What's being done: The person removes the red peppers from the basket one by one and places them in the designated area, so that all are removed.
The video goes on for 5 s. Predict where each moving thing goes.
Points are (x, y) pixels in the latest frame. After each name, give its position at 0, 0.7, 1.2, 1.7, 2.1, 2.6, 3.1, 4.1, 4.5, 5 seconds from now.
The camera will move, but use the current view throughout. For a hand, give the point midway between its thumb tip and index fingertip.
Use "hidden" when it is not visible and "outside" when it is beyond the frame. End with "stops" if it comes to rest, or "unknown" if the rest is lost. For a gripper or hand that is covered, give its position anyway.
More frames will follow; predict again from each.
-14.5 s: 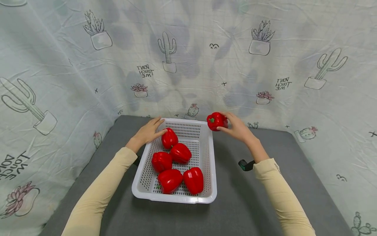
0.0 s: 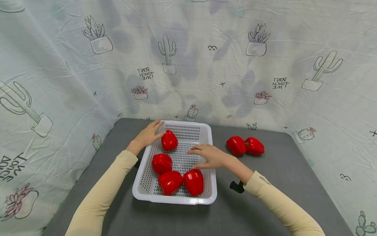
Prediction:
red bell pepper: (193, 182) (193, 182) (193, 182) (193, 180) (195, 169) (203, 155) (218, 148) (253, 136) (262, 137) (269, 139)
right hand: (188, 162) (186, 176) (187, 179) (189, 178) (192, 166) (203, 153) (217, 146) (251, 133) (262, 134) (269, 136)

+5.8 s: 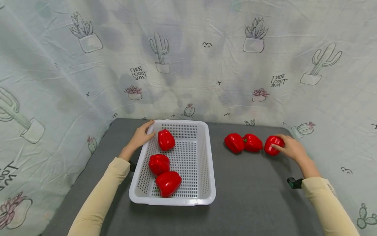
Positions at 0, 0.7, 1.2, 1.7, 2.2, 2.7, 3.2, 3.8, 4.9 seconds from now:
right hand: (274, 142) (272, 142) (268, 136) (247, 126) (221, 120) (201, 122) (186, 126) (172, 131) (161, 140)

